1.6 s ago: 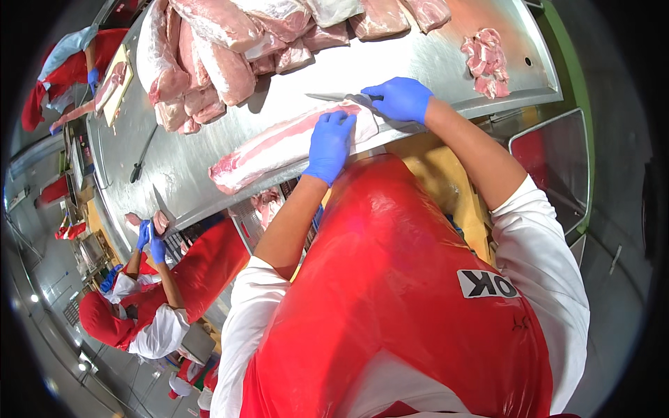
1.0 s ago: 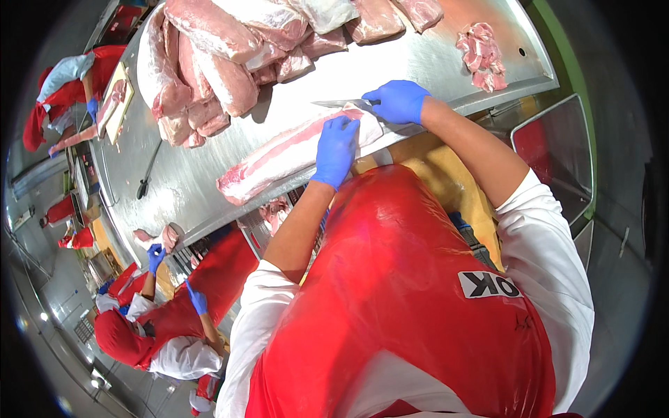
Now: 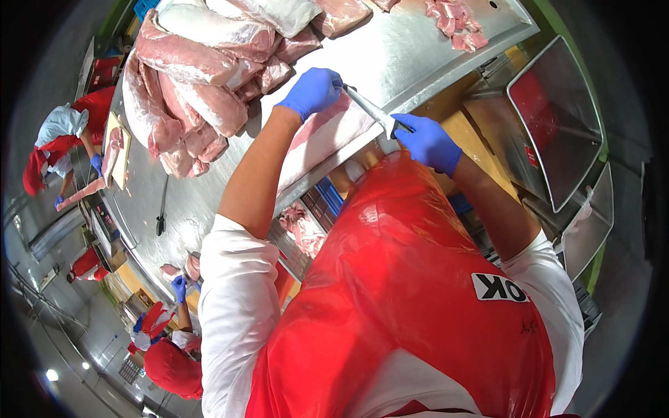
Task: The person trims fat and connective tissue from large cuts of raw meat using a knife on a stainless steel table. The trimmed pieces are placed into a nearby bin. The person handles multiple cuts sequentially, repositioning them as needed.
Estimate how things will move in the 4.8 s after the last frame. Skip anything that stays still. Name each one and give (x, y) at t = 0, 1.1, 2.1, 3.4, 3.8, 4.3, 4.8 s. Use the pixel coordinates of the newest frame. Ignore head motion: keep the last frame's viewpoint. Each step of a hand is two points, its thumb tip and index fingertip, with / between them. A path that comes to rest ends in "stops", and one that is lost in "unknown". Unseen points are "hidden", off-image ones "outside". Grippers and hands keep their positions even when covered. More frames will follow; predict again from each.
black-handled knife: (387, 120) (355, 131) (368, 131) (387, 122) (394, 115) (400, 120) (330, 159)
long pork loin with white fat cap: (311, 144) (311, 144) (311, 144) (305, 154) (304, 156) (305, 152) (314, 146)
small meat trimming: hidden (348, 62) (268, 231) hidden hidden hidden hidden
left hand: (336, 90)/(338, 87) (347, 57)/(344, 60) (268, 233)/(265, 228) (342, 118)/(331, 107) (341, 120)/(330, 111) (318, 151)/(309, 139) (245, 206)/(240, 203)
right hand: (397, 131)/(390, 127) (359, 134)/(361, 139) (376, 138)/(369, 123) (398, 132)/(391, 116) (403, 127)/(397, 113) (412, 132)/(403, 115) (355, 161)/(336, 151)

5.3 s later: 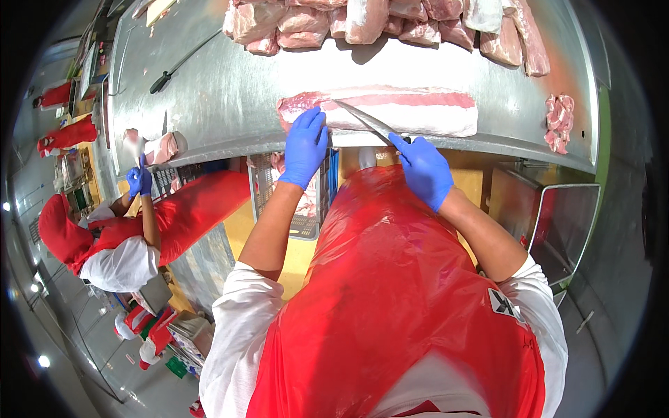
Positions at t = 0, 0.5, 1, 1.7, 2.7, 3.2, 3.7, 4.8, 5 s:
black-handled knife: (386, 133) (380, 134) (351, 112) (352, 107) (377, 121) (370, 110) (379, 115) (405, 123) (412, 125)
long pork loin with white fat cap: (376, 112) (377, 108) (381, 107) (385, 105) (387, 104) (386, 101) (387, 102) (386, 104) (384, 107)
thin strip of fat: hidden hidden hidden hidden (338, 95) (345, 92) (349, 93) (367, 92) (372, 93)
left hand: (325, 128)/(323, 113) (328, 131)/(328, 116) (328, 134)/(329, 119) (327, 133)/(327, 121) (334, 106)/(324, 96) (339, 100)/(332, 97) (338, 101)/(333, 96) (354, 92)/(346, 102) (360, 94)/(352, 105)
right hand: (407, 158)/(394, 137) (393, 161)/(385, 138) (361, 138)/(355, 117) (359, 133)/(354, 110) (386, 148)/(382, 128) (379, 135)/(375, 117) (388, 143)/(383, 121) (414, 152)/(409, 131) (422, 156)/(416, 134)

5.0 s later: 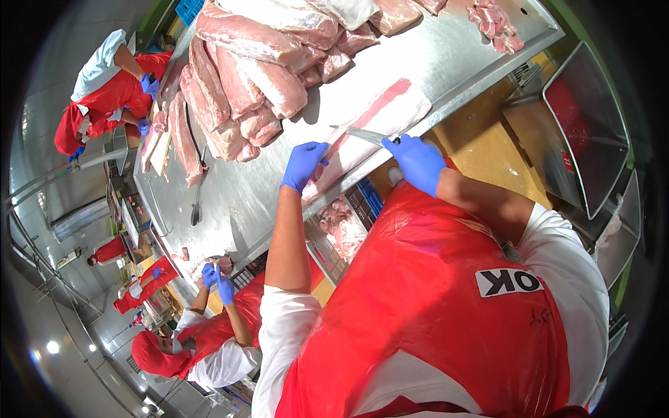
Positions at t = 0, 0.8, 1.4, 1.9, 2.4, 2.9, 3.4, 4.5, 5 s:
black-handled knife: (379, 139) (382, 126) (416, 114) (464, 74) (357, 158) (325, 171) (332, 176) (429, 82) (458, 93)
thin strip of fat: (336, 137) (351, 122) (339, 127) (305, 141) (285, 149) (280, 143) (261, 153) (301, 270) hidden
left hand: (328, 144)/(329, 156) (340, 130)/(341, 139) (330, 134)/(330, 144) (298, 142)/(303, 149) (278, 154)/(287, 160) (281, 148)/(288, 152) (257, 157)/(268, 160) (293, 275)/(298, 271) (315, 219)/(311, 219)
right hand: (405, 157)/(388, 143) (407, 148)/(392, 132) (438, 134)/(423, 119) (469, 89)/(462, 72) (366, 157)/(370, 166) (330, 168)/(337, 177) (341, 178)/(347, 182) (439, 91)/(436, 94) (465, 97)/(465, 97)

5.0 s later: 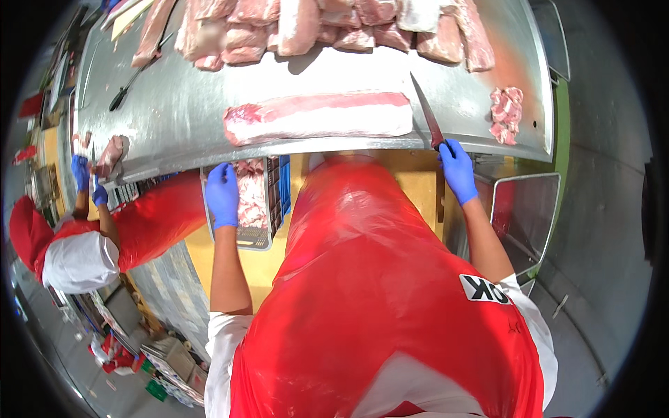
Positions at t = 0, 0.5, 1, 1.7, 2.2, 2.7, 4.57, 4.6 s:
black-handled knife: (436, 137) (408, 101) (439, 99) (418, 132) (414, 142) (415, 141) (405, 149) (405, 150)
left hand: (232, 168)/(227, 166) (355, 142)/(358, 131) (385, 127)/(392, 98) (383, 154)/(396, 131) (378, 160)/(395, 135) (378, 163)/(394, 137) (403, 127)/(401, 128) (403, 125)/(401, 126)
right hand: (440, 144)/(438, 144) (416, 105)/(424, 111) (445, 105)/(445, 118) (425, 141)/(425, 150) (424, 150)/(425, 158) (428, 149)/(431, 155) (408, 163)/(409, 168) (408, 163)/(409, 169)

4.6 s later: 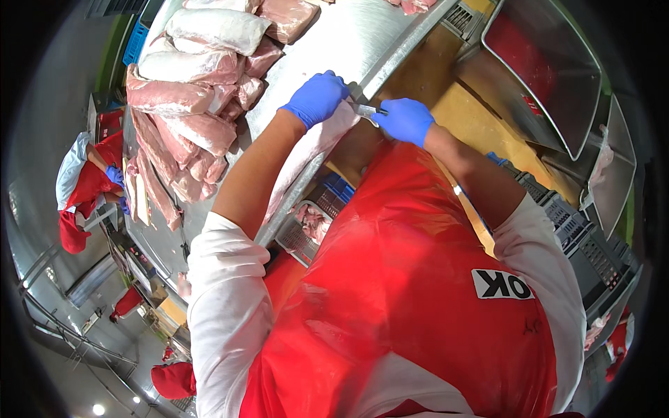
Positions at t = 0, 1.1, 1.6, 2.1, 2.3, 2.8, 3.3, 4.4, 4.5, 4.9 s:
black-handled knife: (364, 110) (355, 112) (353, 112) (357, 117) (375, 131) (373, 132) (372, 130) (343, 123) (340, 123) (337, 124)
left hand: (338, 98)/(341, 98) (335, 84)/(339, 83) (337, 82)/(338, 82) (338, 80)/(338, 80) (342, 81)/(341, 80) (339, 83)/(338, 82) (334, 83)/(336, 81) (328, 76)/(331, 77) stops
right hand: (375, 117)/(387, 117) (357, 123)/(372, 128) (355, 122)/(369, 126) (359, 127)/(373, 129) (371, 138)/(383, 139) (373, 143)/(380, 140) (369, 141)/(386, 139) (344, 132)/(359, 131) (340, 132)/(356, 131) (337, 134)/(352, 134)

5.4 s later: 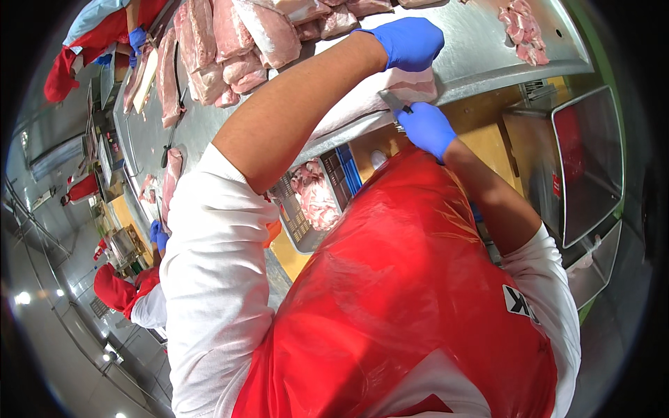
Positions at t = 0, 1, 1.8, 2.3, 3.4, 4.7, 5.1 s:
black-handled knife: (399, 107) (396, 106) (381, 103) (376, 106) (377, 112) (371, 116) (374, 122)
long pork loin with white fat cap: (351, 103) (346, 109) (345, 111) (342, 110) (338, 115) (331, 117) (331, 117)
left hand: (425, 54)/(426, 56) (422, 52)/(423, 52) (423, 49)/(422, 47) (415, 42)/(413, 40) (417, 41)/(414, 39) (409, 24)/(408, 25) (408, 23)/(407, 24)
right hand: (398, 113)/(408, 121) (395, 108)/(407, 112) (378, 109)/(392, 109) (374, 113)/(388, 116) (373, 114)/(383, 114) (372, 125)/(387, 122) (372, 131)/(387, 129)

